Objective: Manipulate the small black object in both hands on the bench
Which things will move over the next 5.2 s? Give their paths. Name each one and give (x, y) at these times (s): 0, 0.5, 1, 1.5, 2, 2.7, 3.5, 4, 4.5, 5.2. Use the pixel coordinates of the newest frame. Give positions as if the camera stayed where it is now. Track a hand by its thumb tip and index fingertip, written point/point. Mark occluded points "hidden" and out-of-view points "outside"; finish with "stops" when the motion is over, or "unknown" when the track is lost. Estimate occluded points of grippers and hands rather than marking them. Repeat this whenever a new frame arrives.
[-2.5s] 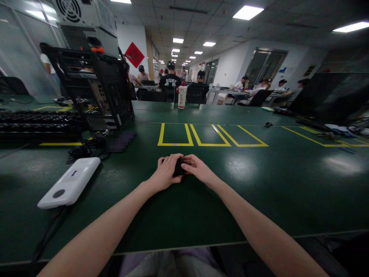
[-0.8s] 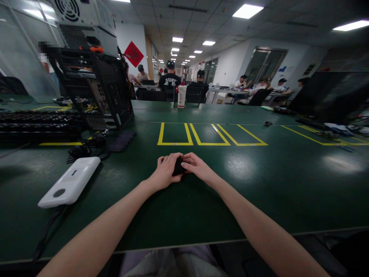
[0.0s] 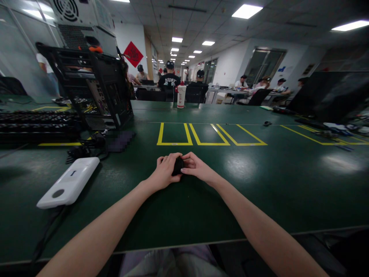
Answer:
right hand: (182, 171)/(182, 160) (182, 167)/(181, 161) stops

